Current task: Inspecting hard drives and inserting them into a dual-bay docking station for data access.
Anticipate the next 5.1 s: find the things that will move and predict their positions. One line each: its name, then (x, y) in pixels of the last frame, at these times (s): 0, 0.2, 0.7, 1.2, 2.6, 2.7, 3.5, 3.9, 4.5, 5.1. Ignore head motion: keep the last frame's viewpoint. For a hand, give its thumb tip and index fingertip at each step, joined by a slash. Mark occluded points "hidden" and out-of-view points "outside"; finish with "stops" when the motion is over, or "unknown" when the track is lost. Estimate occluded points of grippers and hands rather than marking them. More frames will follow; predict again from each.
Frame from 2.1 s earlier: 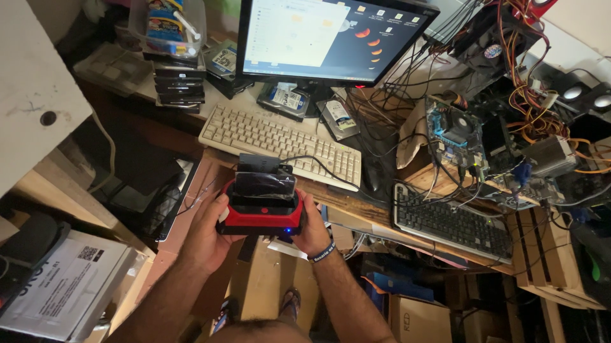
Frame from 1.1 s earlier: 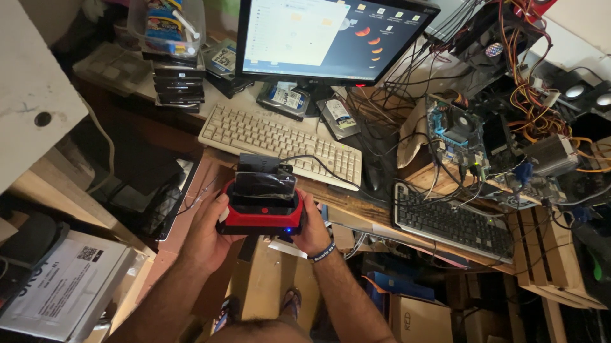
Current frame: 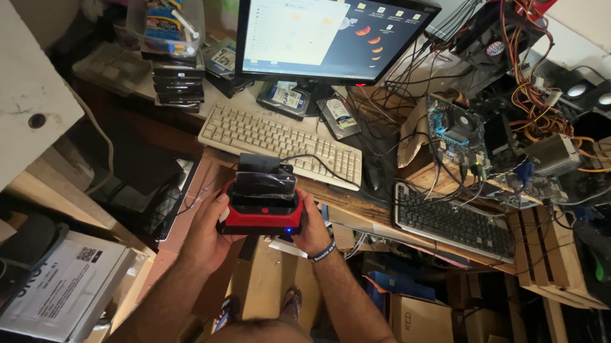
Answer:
red and black hard drive docking station: (263, 202) (263, 202) (263, 202) (263, 202) (263, 202) (263, 202) (261, 201) (260, 201) (259, 204) (243, 215)
left hand: (227, 194)/(235, 189) (226, 195)/(235, 189) (227, 196)/(233, 190) (227, 196)/(235, 189) (227, 195)/(234, 190) (226, 195)/(234, 190) (226, 192)/(235, 189) (227, 192)/(234, 191) (225, 194)/(232, 189) (210, 215)/(212, 194)
right hand: (308, 193)/(288, 185) (308, 193)/(289, 185) (308, 193)/(287, 185) (307, 193)/(288, 185) (308, 193)/(287, 186) (308, 194)/(288, 186) (307, 193)/(287, 186) (305, 193)/(284, 186) (301, 195)/(284, 189) (275, 213)/(273, 198)

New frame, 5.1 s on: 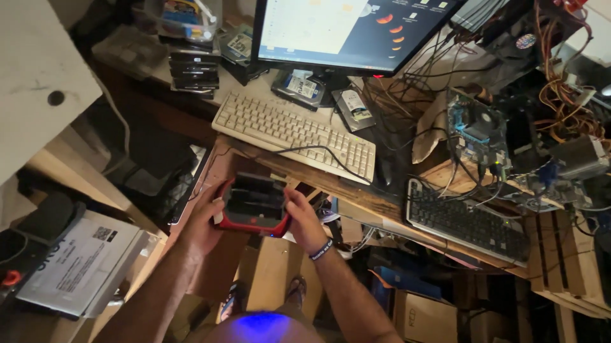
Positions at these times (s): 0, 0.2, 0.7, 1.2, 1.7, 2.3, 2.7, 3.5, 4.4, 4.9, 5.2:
red and black hard drive docking station: (255, 204) (248, 219) (251, 244) (251, 258) (246, 216) (251, 202) (251, 192) stops
left hand: (223, 202)/(226, 182) (217, 212)/(222, 190) (223, 238)/(234, 210) (225, 250)/(233, 234) (221, 209)/(215, 203) (230, 207)/(227, 199) (233, 208)/(226, 194) (213, 233)/(209, 214) (221, 245)/(214, 216) (220, 243)/(210, 212) (218, 245)/(209, 215)
right hand: (287, 204)/(285, 188) (280, 219)/(281, 203) (279, 253)/(280, 227) (278, 266)/(277, 247) (264, 219)/(268, 210) (271, 206)/(275, 196) (271, 197)/(277, 187) (290, 220)/(288, 223) (339, 272)/(337, 265) (330, 326)/(329, 324) (320, 337)/(323, 332)

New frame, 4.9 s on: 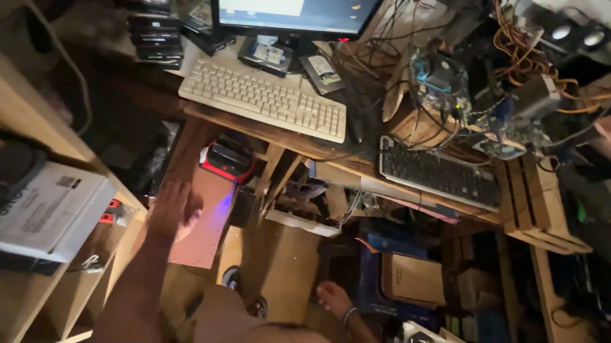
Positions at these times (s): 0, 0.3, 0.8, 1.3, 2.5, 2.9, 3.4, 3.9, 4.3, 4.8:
right hand: (318, 287)/(317, 287) (310, 302)/(314, 298) (309, 313)/(315, 314) (303, 306)/(307, 307) stops

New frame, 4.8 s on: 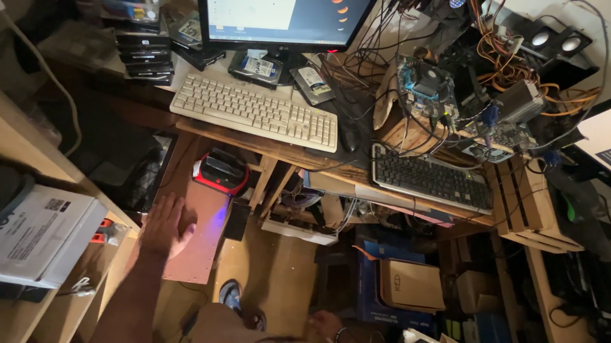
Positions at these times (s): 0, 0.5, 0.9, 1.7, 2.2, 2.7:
right hand: (307, 319)/(311, 318) (305, 318)/(308, 317) (306, 320)/(308, 320) (311, 317)/(313, 322) (312, 308)/(312, 308) (313, 301)/(318, 309)

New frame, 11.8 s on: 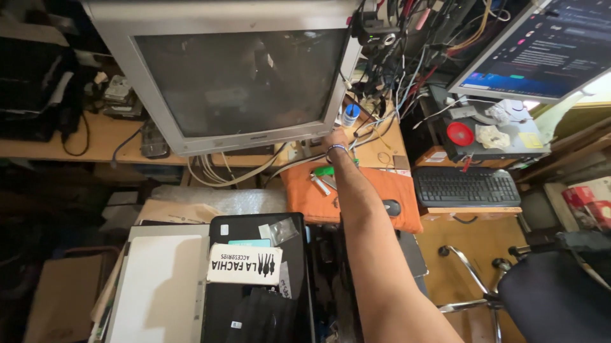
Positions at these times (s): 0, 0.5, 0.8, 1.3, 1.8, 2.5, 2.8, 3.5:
small hard drive with handwritten white label: hidden (343, 154) (349, 183) (317, 246) (250, 293) (235, 321) (236, 323) (222, 332)
small hard drive with blue-green printed label: hidden hidden hidden outside outside (160, 337) (162, 337) (168, 332)
right hand: (324, 134)/(331, 134) (347, 156)/(350, 161) (357, 188)/(357, 187) (326, 254)/(327, 251) (265, 301)/(266, 282) (252, 327)/(254, 307) (253, 330)/(256, 312) (240, 338)/(243, 320)

